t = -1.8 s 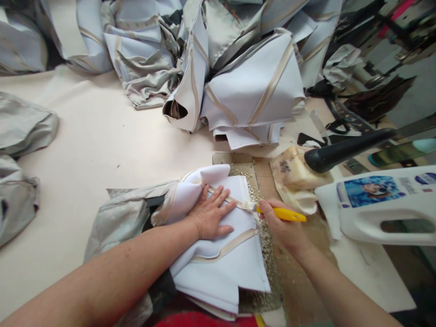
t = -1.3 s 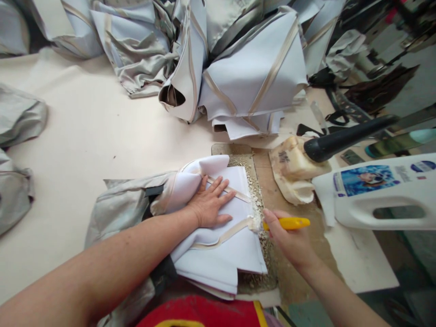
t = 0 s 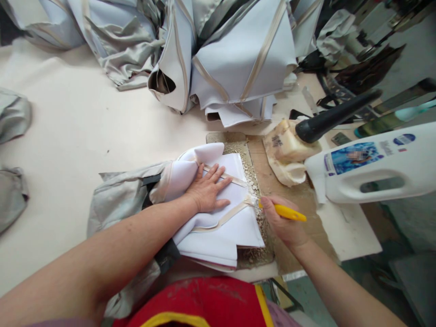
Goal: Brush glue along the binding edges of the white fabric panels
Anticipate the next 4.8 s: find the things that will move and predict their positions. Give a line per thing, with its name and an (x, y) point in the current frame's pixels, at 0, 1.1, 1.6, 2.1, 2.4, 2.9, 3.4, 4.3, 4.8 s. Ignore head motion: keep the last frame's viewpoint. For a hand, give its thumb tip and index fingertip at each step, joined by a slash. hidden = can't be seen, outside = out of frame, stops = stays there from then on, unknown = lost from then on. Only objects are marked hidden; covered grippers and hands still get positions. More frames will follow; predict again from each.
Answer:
yellow-handled glue brush: (278, 209) (292, 280) (304, 282) (325, 252) (334, 247) hidden hidden (262, 142) (248, 138)
white fabric panel with grey lining and black band: (187, 211) (185, 202) (190, 218) (189, 207) (175, 68) (183, 199) stops
left hand: (229, 204)/(230, 180) (242, 260)/(243, 240) (232, 210)/(239, 195) (185, 153)/(186, 150) (129, 25)/(121, 19) (208, 284)/(208, 279) (232, 188)/(229, 167) (218, 148)/(217, 151) (217, 150)/(216, 152)
right hand: (259, 202)/(260, 214) (272, 264)/(273, 279) (283, 264)/(278, 277) (314, 241)/(303, 229) (321, 236)/(313, 225) unknown

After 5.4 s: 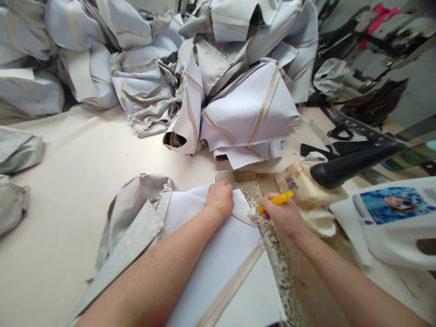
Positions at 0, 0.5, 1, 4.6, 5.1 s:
yellow-handled glue brush: (272, 203) (289, 225) (287, 244) hidden outside
white fabric panel with grey lining and black band: (194, 259) (194, 264) (194, 265) outside outside
white fabric panel with grey lining: (185, 104) (185, 104) (185, 104) (185, 104) (190, 160)
left hand: (230, 194)/(230, 194) (235, 201)/(236, 201) (233, 243)/(241, 232) (122, 155)/(101, 135) unknown
right hand: (261, 200)/(262, 209) (277, 221)/(278, 230) (273, 238)/(273, 249) unknown

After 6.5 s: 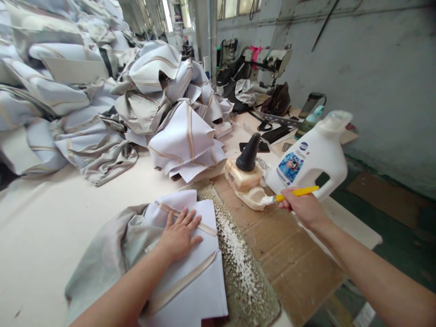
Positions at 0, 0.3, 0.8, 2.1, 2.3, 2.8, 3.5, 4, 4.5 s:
yellow-handled glue brush: (292, 194) (287, 214) (297, 205) (220, 197) (221, 202) (219, 208) (228, 229) (244, 250) (258, 292)
white fabric panel with grey lining: (163, 262) (165, 259) (162, 274) (170, 268) (170, 267) (169, 273) (162, 283) (157, 274) (155, 271)
left hand: (200, 237)/(202, 218) (182, 214)/(184, 196) (167, 201)/(168, 201) (200, 229)/(202, 217) (200, 229)/(201, 218) (198, 227)/(200, 222) (199, 233)/(201, 223) (217, 302)/(215, 274) (218, 298)/(215, 275)
right hand: (281, 191)/(284, 199) (276, 215)/(273, 213) (282, 201)/(280, 201) (213, 198)/(214, 205) (213, 202)/(215, 209) (211, 209)/(214, 217) (218, 228)/(224, 237) (231, 244)/(235, 255) (243, 282)/(250, 300)

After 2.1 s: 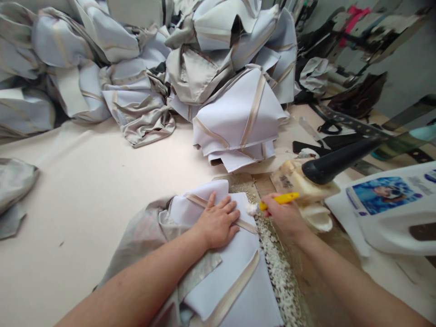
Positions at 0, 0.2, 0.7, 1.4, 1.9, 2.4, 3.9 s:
yellow-handled glue brush: (275, 202) (277, 208) (274, 216) (286, 247) (305, 283) outside outside
white fabric panel with grey lining: (201, 259) (201, 258) (199, 263) (192, 272) (189, 261) (187, 258) (188, 277)
left hand: (241, 229)/(242, 215) (240, 229)/(241, 215) (238, 226)/(237, 219) (240, 234)/(240, 221) (258, 326)/(253, 287) (258, 320)/(252, 289) outside
right hand: (264, 199)/(263, 208) (264, 205)/(264, 214) (261, 212)/(263, 223) (272, 240)/(276, 254) (285, 265)/(287, 281) (300, 321)/outside (294, 319)/outside

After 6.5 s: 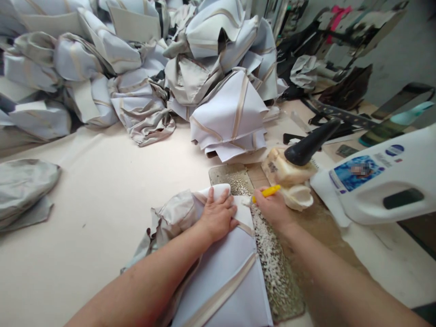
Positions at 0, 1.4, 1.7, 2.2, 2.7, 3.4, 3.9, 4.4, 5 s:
yellow-handled glue brush: (262, 194) (274, 240) (267, 246) (279, 265) (280, 280) (285, 270) (284, 304) (305, 305) outside
white fabric panel with grey lining: (208, 259) (204, 264) (203, 263) (202, 262) (203, 263) (202, 262) (200, 260) (201, 255) (200, 253)
left hand: (240, 223)/(238, 211) (248, 263)/(248, 241) stops
right hand: (256, 194)/(257, 204) (262, 236)/(262, 242) (259, 242)/(259, 246) (263, 256)/(266, 265) (264, 270)/(267, 280) (273, 267)/(272, 272) (270, 289)/(271, 299) (287, 299)/(284, 305) outside

